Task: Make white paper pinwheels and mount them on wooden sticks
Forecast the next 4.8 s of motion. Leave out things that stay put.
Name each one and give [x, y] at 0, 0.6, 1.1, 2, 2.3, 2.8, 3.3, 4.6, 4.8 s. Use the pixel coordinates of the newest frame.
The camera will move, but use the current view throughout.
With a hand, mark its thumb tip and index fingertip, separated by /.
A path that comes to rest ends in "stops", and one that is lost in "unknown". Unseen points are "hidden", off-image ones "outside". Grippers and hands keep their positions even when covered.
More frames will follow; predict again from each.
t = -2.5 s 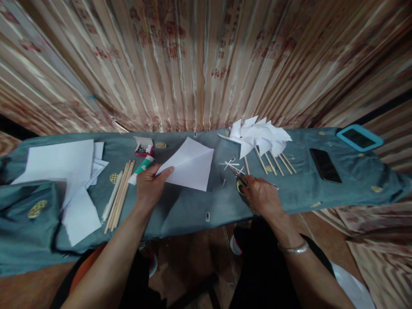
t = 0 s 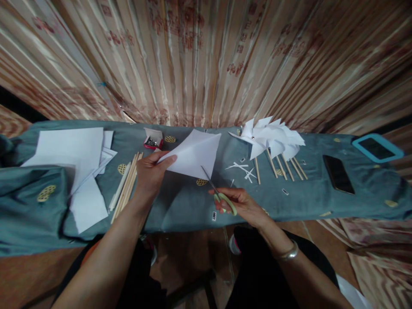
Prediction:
creased white paper square: [194, 154] [197, 157] [195, 155] [199, 158] [201, 161] [202, 162] [201, 161] [202, 163] [203, 164]
left hand: [177, 156]/[173, 151] [179, 158]/[175, 154] [179, 157]/[174, 154] [183, 160]/[179, 157] [184, 163]/[181, 160] [185, 163]/[183, 160] stops

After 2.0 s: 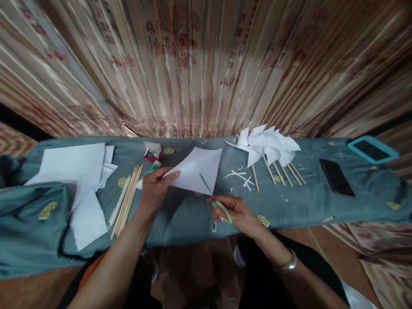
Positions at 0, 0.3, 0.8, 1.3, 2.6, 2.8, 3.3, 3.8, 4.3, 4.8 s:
right hand: [214, 209]/[207, 203] [211, 212]/[211, 202] [210, 209]/[210, 199] [211, 209]/[209, 197] [212, 208]/[208, 200] [212, 209]/[209, 199] [212, 208]/[209, 199] [211, 208]/[208, 197] [210, 208]/[209, 197] [217, 220]/[209, 207]

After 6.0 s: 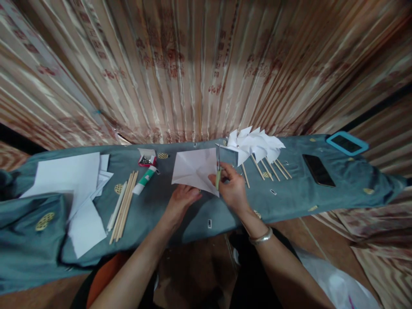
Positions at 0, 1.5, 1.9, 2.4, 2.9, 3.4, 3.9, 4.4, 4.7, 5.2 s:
creased white paper square: [196, 169] [169, 158] [174, 162] [175, 163] [175, 163] [176, 162] [178, 164] [180, 163] [180, 164] [183, 166]
green-handled scissors: [218, 169] [202, 210] [201, 201] stops
left hand: [200, 189]/[200, 182] [177, 167]/[167, 160] [183, 169]/[176, 165] [185, 170]/[177, 167] [183, 170]/[177, 166] [183, 170]/[177, 167] [187, 173]/[181, 169] stops
right hand: [210, 176]/[214, 165] [195, 223]/[195, 218] [195, 212]/[195, 210] [197, 210]/[195, 209] stops

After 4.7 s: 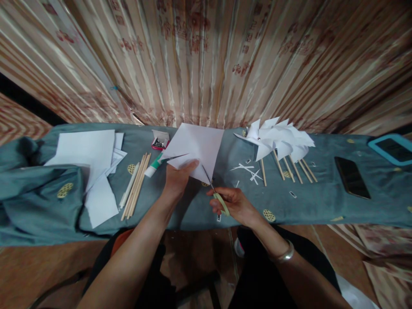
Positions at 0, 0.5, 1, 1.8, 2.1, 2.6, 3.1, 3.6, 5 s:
creased white paper square: [194, 150] [197, 152] [197, 154] [201, 155] [201, 155] [204, 157] [205, 157] [206, 157] [221, 175]
green-handled scissors: [214, 191] [214, 192] [216, 191] [217, 190] [218, 190] [219, 190] [220, 189] [220, 190] [257, 162]
left hand: [200, 161]/[193, 156] [201, 163]/[194, 158] [203, 166]/[195, 154] [205, 169]/[197, 158] [206, 168]/[199, 160] [209, 171]/[201, 160] [209, 171]/[202, 161] [209, 172]/[203, 162] [208, 184]/[213, 178]
right hand: [208, 203]/[207, 196] [208, 204]/[207, 197] [209, 203]/[207, 197] [210, 202]/[209, 197] [210, 203]/[210, 197] [211, 200]/[215, 201] [211, 200]/[214, 201] [212, 200]/[213, 199] [249, 169]/[243, 167]

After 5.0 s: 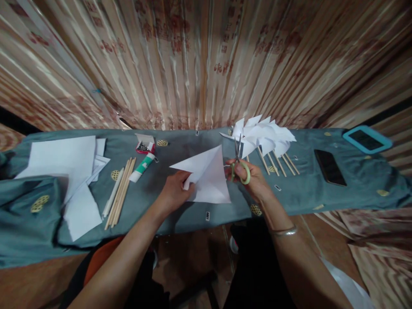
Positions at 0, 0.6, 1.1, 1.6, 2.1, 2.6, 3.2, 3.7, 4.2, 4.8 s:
creased white paper square: [207, 175] [215, 158] [194, 159] [169, 146] [179, 149] [179, 150] [179, 149] [181, 151] [182, 151] [188, 155]
green-handled scissors: [239, 160] [247, 157] [228, 157] [206, 195] [207, 197] [207, 195] [205, 196] [206, 194] stops
left hand: [195, 185]/[199, 179] [192, 169]/[190, 160] [186, 158]/[184, 157] [160, 151]/[157, 146] [168, 153]/[165, 147] [168, 154]/[165, 147] [166, 154]/[165, 148] [169, 156]/[167, 148] [171, 156]/[169, 149] [177, 158]/[175, 152]
right hand: [231, 167]/[227, 165] [231, 161]/[236, 159] [213, 162]/[217, 160] [201, 207]/[197, 201] stops

